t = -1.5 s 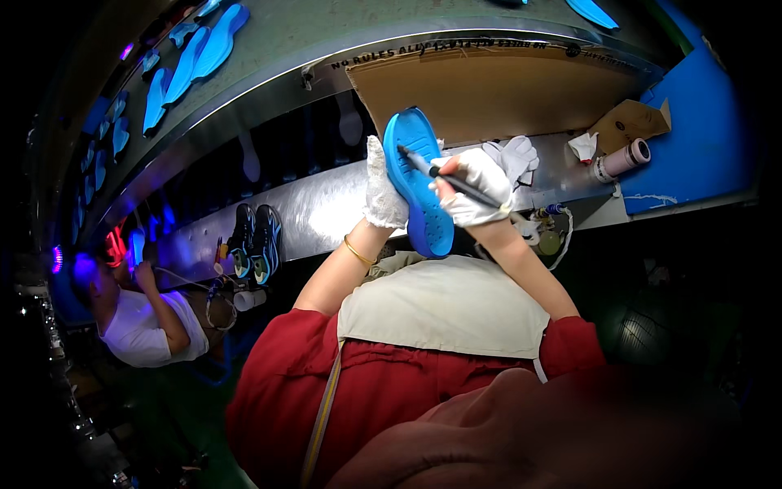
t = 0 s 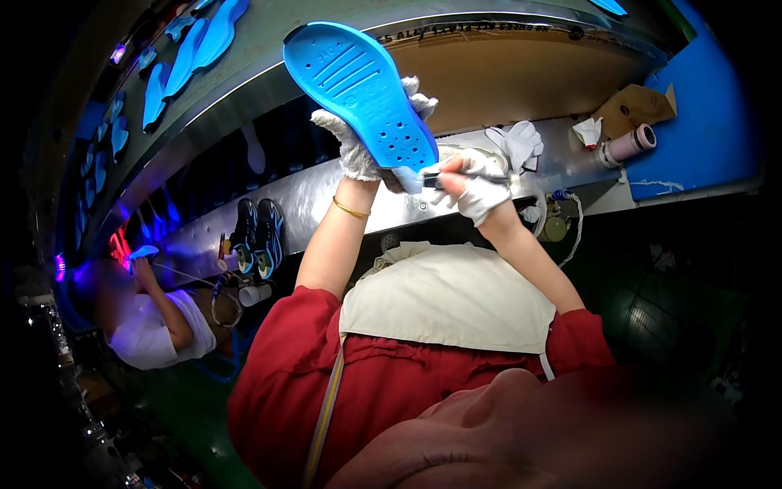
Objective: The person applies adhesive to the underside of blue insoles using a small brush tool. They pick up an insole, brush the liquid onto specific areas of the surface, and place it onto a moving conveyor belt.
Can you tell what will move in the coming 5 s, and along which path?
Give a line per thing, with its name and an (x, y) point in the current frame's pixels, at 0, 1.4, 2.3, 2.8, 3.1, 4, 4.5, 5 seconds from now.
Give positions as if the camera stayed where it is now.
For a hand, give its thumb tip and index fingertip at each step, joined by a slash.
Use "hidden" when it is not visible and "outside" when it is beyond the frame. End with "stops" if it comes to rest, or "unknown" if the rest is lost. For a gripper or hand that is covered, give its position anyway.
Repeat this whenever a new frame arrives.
black-handled glue brush with hose: (452, 181) (483, 162) (485, 145) (480, 176) (473, 190) (478, 173) (462, 192) (466, 177)
blue shoe sole: (364, 100) (426, 131) (451, 162) (427, 145) (417, 136) (413, 94) (408, 88) (407, 84)
left hand: (303, 125)/(394, 72) (433, 91)/(439, 109) (417, 126)/(459, 134) (384, 114)/(438, 110) (371, 109)/(428, 103) (353, 110)/(422, 79) (349, 100)/(419, 72) (341, 85)/(426, 72)
right hand: (443, 179)/(444, 169) (474, 171)/(477, 166) (470, 138)/(481, 131) (454, 173)/(462, 165) (452, 186)/(458, 176) (457, 179)/(465, 171) (451, 187)/(455, 180) (456, 185)/(459, 175)

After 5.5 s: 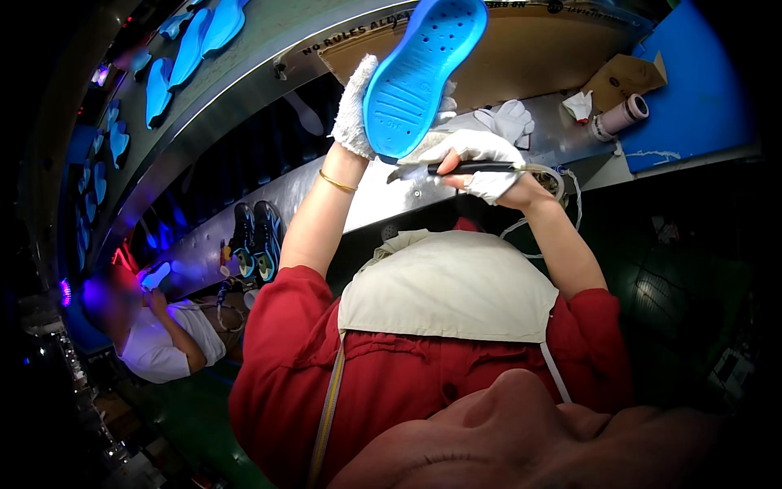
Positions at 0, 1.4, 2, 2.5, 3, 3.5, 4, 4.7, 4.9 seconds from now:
black-handled glue brush with hose: (455, 169) (465, 146) (513, 90) (512, 122) (496, 148) (496, 160) (527, 135) (477, 111) (480, 118)
blue shoe sole: (422, 73) (443, 79) (449, 108) (445, 115) (436, 90) (417, 54) outside stops
blue shoe sole: (225, 23) (225, 23) (225, 23) (225, 23) (225, 23) (225, 23) (225, 23) (207, 22) (218, 33)
left hand: (368, 58)/(435, 68) (396, 72)/(458, 73) (407, 92)/(465, 98) (403, 95)/(453, 104) (386, 73)/(439, 75) (365, 48)/(412, 35) outside (259, 33)/(249, 29) (222, 34)/(228, 31)
right hand: (446, 181)/(444, 170) (451, 148)/(456, 140) (496, 85)/(495, 82) (490, 130)/(492, 120) (488, 156)/(482, 149) (495, 165)/(492, 160) (509, 140)/(512, 128) (472, 121)/(474, 103) (472, 127)/(476, 111)

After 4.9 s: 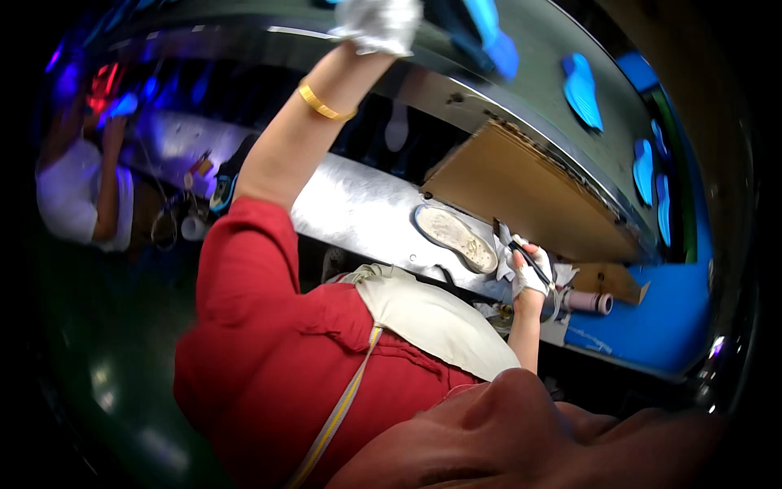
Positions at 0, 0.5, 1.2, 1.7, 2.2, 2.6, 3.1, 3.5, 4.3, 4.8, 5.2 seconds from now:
black-handled glue brush with hose: (523, 253) (538, 261) (526, 256) (485, 274) (501, 277) (497, 276) (491, 275) (495, 276) (501, 281) (541, 286) (535, 279)
blue shoe sole: (479, 29) (459, 238) (491, 253) (471, 245) (478, 234) (486, 198) (492, 183) (524, 210) (500, 232) (504, 182) (486, 256)
left hand: (455, 17)/(450, 14) (437, 152)/(493, 200) (470, 196)/(497, 209) (454, 175)/(488, 204) (449, 193)/(484, 221) (429, 156)/(505, 173) (418, 151)/(515, 155) (466, 170)/(536, 183) (532, 206)/(508, 199) (480, 139)/(506, 167) (475, 214)/(497, 235)
right hand: (514, 254)/(524, 247) (528, 255)/(536, 252) (510, 243)/(521, 242) (479, 267)/(491, 266) (489, 274)/(496, 269) (485, 273)/(495, 270) (490, 271)/(492, 264) (480, 282)/(486, 276) (484, 281)/(490, 280) (525, 287)/(533, 283) (527, 268)/(535, 269)

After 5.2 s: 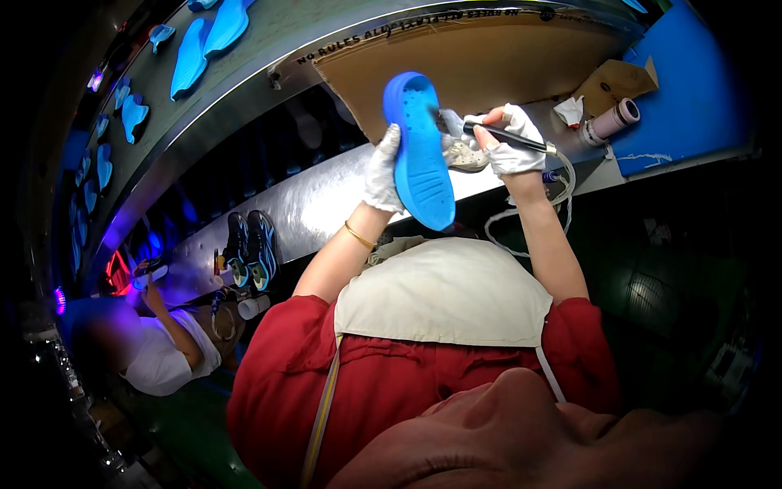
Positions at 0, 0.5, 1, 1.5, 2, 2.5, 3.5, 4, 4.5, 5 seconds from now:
black-handled glue brush with hose: (491, 132) (455, 153) (462, 179) (478, 158) (444, 189) (444, 180) (441, 180) (484, 170) (468, 150) (511, 87)
blue shoe sole: (419, 150) (422, 146) (398, 128) (405, 107) (390, 89) (387, 82) (438, 113) (437, 119) (422, 99) (430, 132)
left hand: (387, 126)/(433, 123) (379, 118)/(433, 113) (346, 110)/(406, 93) (343, 114)/(417, 87) (337, 110)/(400, 75) (329, 96)/(401, 70) (405, 83)/(422, 99) (403, 82)/(428, 106) (370, 89)/(439, 86) (385, 113)/(447, 118)
right hand: (472, 129)/(481, 123) (447, 154)/(452, 147) (446, 185)/(448, 177) (457, 164)/(459, 155) (434, 187)/(437, 181) (437, 187)/(440, 185) (434, 190)/(430, 179) (469, 184)/(470, 171) (454, 153)/(457, 138) (490, 83)/(488, 77)

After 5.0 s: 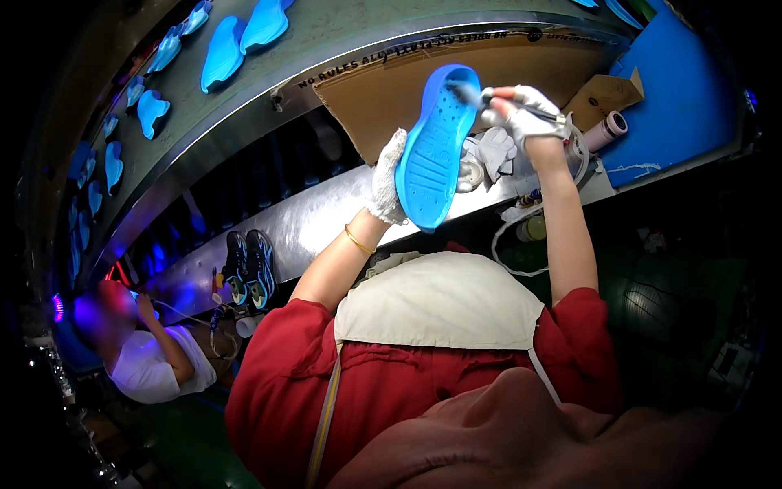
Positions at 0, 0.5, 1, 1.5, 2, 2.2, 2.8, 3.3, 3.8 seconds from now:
black-handled glue brush with hose: (508, 105) (474, 155) (474, 162) (525, 131) (467, 130) (449, 131) (491, 151) (494, 145) (440, 134)
blue shoe sole: (436, 147) (425, 127) (412, 62) outside stops
blue shoe sole: (222, 53) (222, 53) (222, 53) (222, 53) (222, 53) (225, 48) (236, 28) (347, 189) (391, 188)
blue shoe sole: (266, 22) (266, 22) (266, 22) (266, 22) (208, 56) (185, 93) (198, 73) stops
left hand: (399, 128)/(453, 133) (386, 110)/(432, 111) (375, 64)/(403, 43) outside (228, 66)/(217, 67) (226, 68)/(212, 56) (232, 34)/(216, 21) (300, 110)/(345, 99) (327, 147)/(387, 125)
right hand: (491, 102)/(489, 96) (474, 160)/(469, 155) (462, 165)/(455, 157) (517, 138)/(518, 126) (465, 143)/(467, 124) (447, 143)/(449, 124) (479, 156)/(480, 141) (481, 149)/(485, 136) (425, 134)/(431, 122)

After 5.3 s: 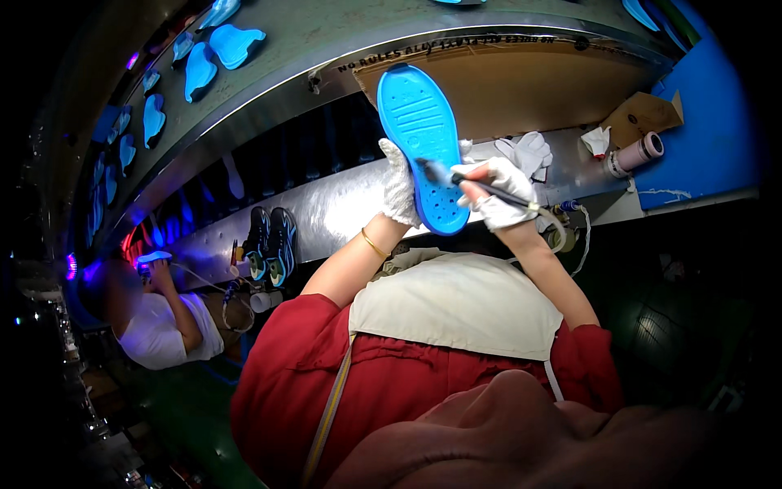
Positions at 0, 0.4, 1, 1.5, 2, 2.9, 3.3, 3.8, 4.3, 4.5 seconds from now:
black-handled glue brush with hose: (479, 186) (459, 196) (482, 178) (474, 189) (488, 182) (522, 151) (489, 173) (478, 216) (510, 184) (473, 210)
blue shoe sole: (423, 147) (393, 120) (400, 107) (448, 126) (437, 145) (456, 175) (452, 172) (430, 150) (445, 136) (438, 122)
left hand: (374, 141)/(447, 133) (338, 132)/(420, 95) (342, 129)/(442, 86) (439, 98)/(455, 112) (448, 113)/(449, 120) (424, 147)/(472, 151) (410, 136)/(459, 140) (384, 122)/(443, 116) (379, 135)/(454, 118) (379, 124)/(453, 106)
right hand: (462, 188)/(468, 177) (449, 193)/(454, 183) (478, 186)/(481, 173) (464, 200)/(465, 195) (471, 195)/(475, 190) (504, 145)/(516, 140) (473, 171)/(481, 159) (463, 213)/(467, 202) (493, 182)/(495, 175) (467, 204)/(472, 197)

